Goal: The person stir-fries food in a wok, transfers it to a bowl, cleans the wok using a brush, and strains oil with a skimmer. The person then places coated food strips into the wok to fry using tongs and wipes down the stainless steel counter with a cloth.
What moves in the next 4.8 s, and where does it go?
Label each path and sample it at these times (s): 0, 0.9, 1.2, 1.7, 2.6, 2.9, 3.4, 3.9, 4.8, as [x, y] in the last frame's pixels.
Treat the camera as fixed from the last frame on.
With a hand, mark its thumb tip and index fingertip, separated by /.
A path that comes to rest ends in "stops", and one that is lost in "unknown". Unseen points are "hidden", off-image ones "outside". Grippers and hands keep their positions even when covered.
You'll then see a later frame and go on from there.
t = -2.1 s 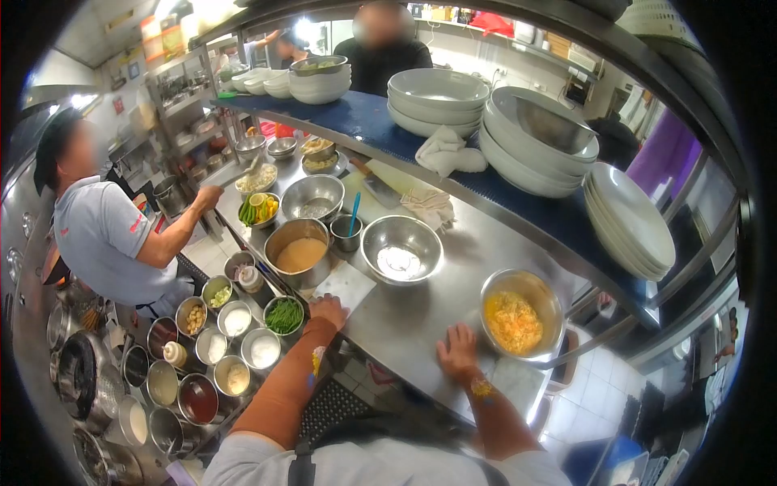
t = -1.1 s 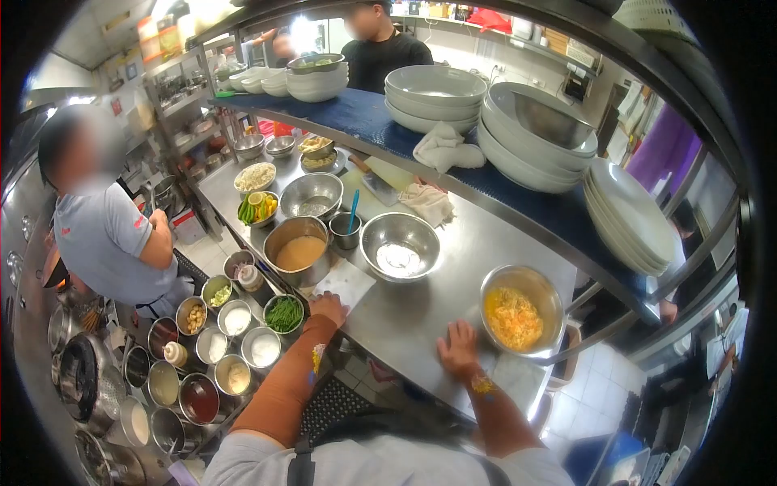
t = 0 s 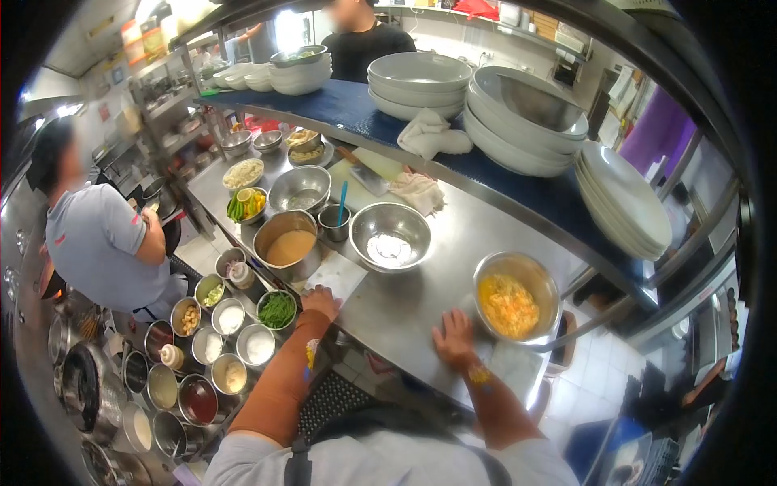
left hand: [340, 300]/[327, 294] [340, 301]/[326, 294] [339, 301]/[326, 295] [339, 301]/[327, 295] [339, 300]/[326, 293] [340, 300]/[326, 292] [334, 298]/[327, 294] [327, 293]/[327, 293] [353, 280]/[349, 263]

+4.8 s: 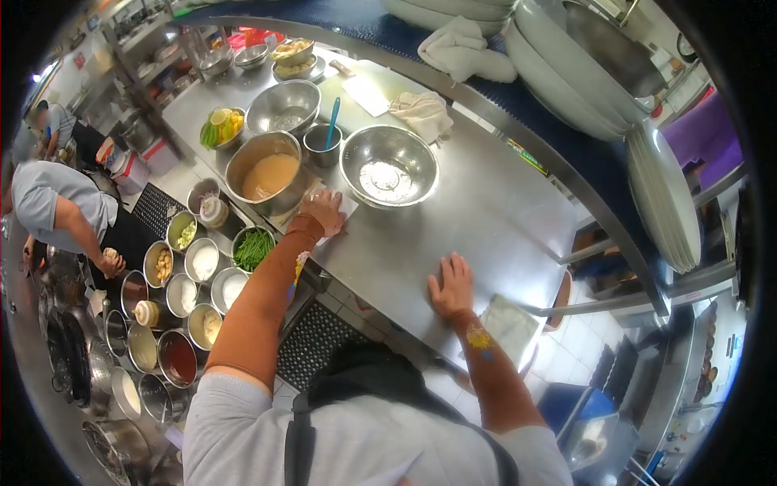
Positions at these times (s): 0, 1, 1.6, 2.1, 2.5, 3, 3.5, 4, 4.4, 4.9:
white paper towel: [333, 207] [329, 208] [316, 207] [331, 222] [309, 213] [311, 224] [323, 212] [356, 233] [329, 196] [332, 279]
left hand: [341, 215]/[337, 194] [321, 228]/[334, 204] [316, 205]/[322, 196] [326, 225]/[331, 217] [305, 213]/[306, 207] [303, 228]/[305, 217] [315, 223]/[313, 214] [340, 231]/[343, 226] [321, 201]/[326, 193] [317, 272]/[326, 265]

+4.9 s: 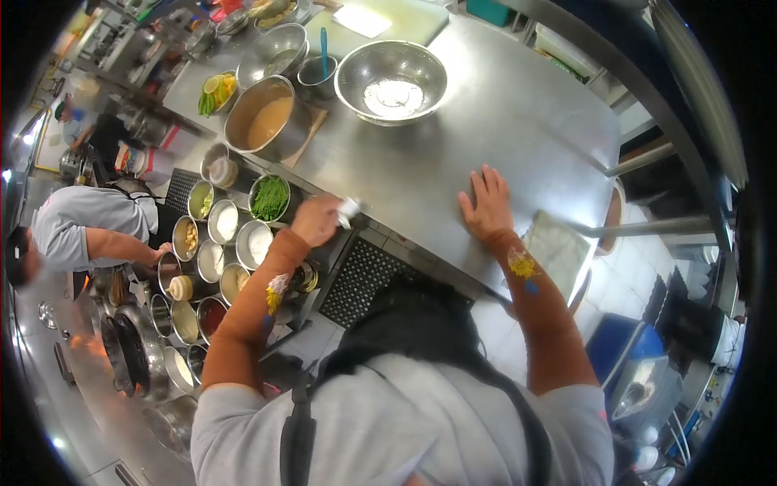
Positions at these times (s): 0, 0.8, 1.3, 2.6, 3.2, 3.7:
white paper towel: [348, 211] [321, 144] [369, 173] [494, 314] hidden hidden
left hand: [331, 206]/[341, 198] [320, 150]/[317, 151] [360, 180]/[359, 179] [487, 337]/[485, 319] [585, 288]/[594, 274] [520, 334]/[525, 320]
right hand: [466, 196]/[477, 174] [464, 195]/[475, 173] [465, 197]/[474, 175] [520, 352]/[514, 343] [582, 362]/[578, 355] [550, 272]/[556, 251]

